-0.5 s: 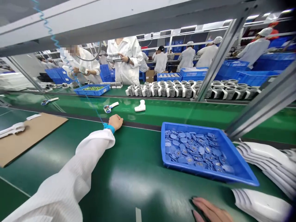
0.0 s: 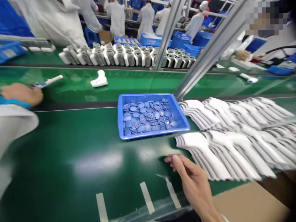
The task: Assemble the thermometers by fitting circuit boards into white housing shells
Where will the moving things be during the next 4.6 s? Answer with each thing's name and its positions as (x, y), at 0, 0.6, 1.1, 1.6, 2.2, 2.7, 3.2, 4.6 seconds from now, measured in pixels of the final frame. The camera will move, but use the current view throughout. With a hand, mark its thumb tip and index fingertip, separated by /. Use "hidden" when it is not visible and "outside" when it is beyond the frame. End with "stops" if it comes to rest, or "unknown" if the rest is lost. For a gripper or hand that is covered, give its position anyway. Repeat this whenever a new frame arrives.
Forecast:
thermometer body with circuit board: (6, 218) (144, 195) (146, 207) (145, 205) (133, 193) (137, 194) (136, 189) (144, 192)
white housing shell: (199, 145) (199, 145) (199, 145) (199, 145) (199, 145) (199, 145) (199, 145) (139, 180)
right hand: (173, 162)/(167, 165) (173, 176)/(148, 193) (159, 221)/(146, 212) (160, 210)/(149, 192) (173, 176)/(175, 184) (143, 185)/(147, 193) (191, 173)/(194, 164) outside/(141, 213)

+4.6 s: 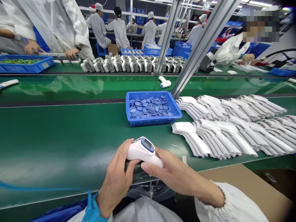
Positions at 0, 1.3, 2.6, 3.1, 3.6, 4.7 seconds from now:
thermometer body with circuit board: (144, 152) (139, 151) (110, 137) (126, 138) (127, 136) (129, 149)
small blue cap: hidden hidden (135, 107) (136, 124) (139, 126) (151, 158)
left hand: (135, 157)/(134, 142) (143, 155)/(139, 154) (117, 134)/(117, 132) (131, 135)/(131, 125) (132, 136)/(134, 124) (118, 135)/(120, 141)
right hand: (144, 163)/(142, 161) (137, 127)/(138, 144) (134, 106)/(130, 103) (133, 126)/(139, 124) (135, 130)/(137, 126) (141, 144)/(138, 159)

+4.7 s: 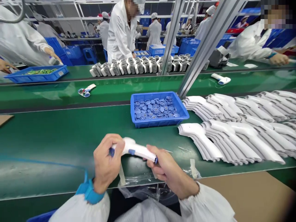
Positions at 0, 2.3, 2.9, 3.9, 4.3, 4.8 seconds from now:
thermometer body with circuit board: (134, 150) (127, 89) stops
thermometer body with circuit board: (86, 91) hidden (147, 163) (147, 153) (150, 156) (148, 156)
white housing shell: (198, 133) (198, 133) (198, 133) (198, 133) (206, 131) (151, 159)
right hand: (146, 146)/(143, 160) (190, 149)/(186, 141) (153, 153)/(153, 161) (200, 141)/(208, 139) (204, 142)/(209, 134) (157, 161)/(157, 150)

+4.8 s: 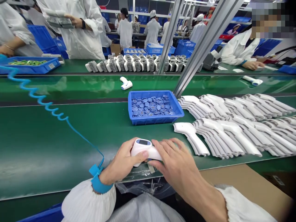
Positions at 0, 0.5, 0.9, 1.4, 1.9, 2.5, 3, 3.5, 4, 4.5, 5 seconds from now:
thermometer body with circuit board: (145, 150) (142, 155) (143, 147) (115, 135) (105, 132) (125, 122) (124, 123) (135, 137) (132, 143) (133, 144) (107, 81)
white housing shell: (147, 154) (145, 150) (144, 147) hidden hidden hidden hidden hidden hidden hidden hidden
small blue cap: hidden hidden hidden hidden hidden (140, 114) (136, 116) (154, 138) hidden hidden hidden
left hand: (150, 152)/(148, 148) (147, 156)/(148, 156) (150, 152)/(145, 152) (115, 142)/(116, 131) (116, 128)/(116, 130) (132, 125)/(132, 117) (132, 127)/(133, 117) (131, 130)/(130, 135) (128, 135)/(128, 139) (127, 127)/(123, 138) (87, 77)/(85, 86)
right hand: (153, 156)/(153, 145) (136, 129)/(143, 146) (143, 124)/(144, 141) (140, 108)/(138, 106) (142, 105)/(140, 106) (140, 107)/(137, 111) (136, 115)/(130, 112) (144, 138)/(141, 135) (144, 139)/(143, 151) (132, 154)/(132, 149) (175, 140)/(174, 143)

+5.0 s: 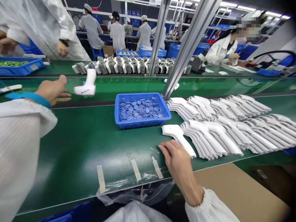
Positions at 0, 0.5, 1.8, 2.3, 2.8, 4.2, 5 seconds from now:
thermometer body with circuit board: (86, 85) (99, 79) stops
thermometer body with circuit board: (10, 89) (10, 89) (10, 89) (29, 84) (44, 79) hidden (91, 151)
white housing shell: (178, 134) (178, 134) (178, 134) (178, 134) (178, 134) (178, 134) (149, 145)
left hand: (68, 80)/(66, 89) (89, 112)/(85, 113) (91, 114)/(88, 113) (41, 91)/(34, 91) (51, 96)/(45, 99) (118, 146)/(115, 141) (122, 146)/(126, 143)
right hand: (162, 144)/(162, 147) (168, 143)/(167, 146) unknown

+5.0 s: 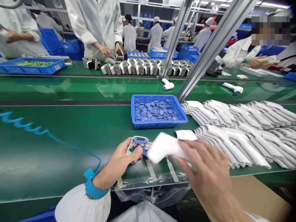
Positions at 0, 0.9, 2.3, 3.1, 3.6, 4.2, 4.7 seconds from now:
thermometer body with circuit board: (140, 147) (140, 163) (116, 140) (131, 135) (133, 141) (139, 150) (142, 155)
small blue cap: hidden hidden hidden (145, 119) hidden hidden (159, 164)
left hand: (144, 145)/(145, 143) (145, 164)/(149, 163) (113, 144)/(115, 135) (138, 135)/(136, 138) (140, 141)/(141, 137) (132, 132)/(128, 147) (130, 138)/(131, 143)
right hand: (180, 154)/(180, 144) (135, 136)/(141, 155) (145, 113)/(142, 111) (143, 119)/(142, 114) (142, 136)/(136, 130) (142, 155)/(139, 148) (150, 147)/(146, 163)

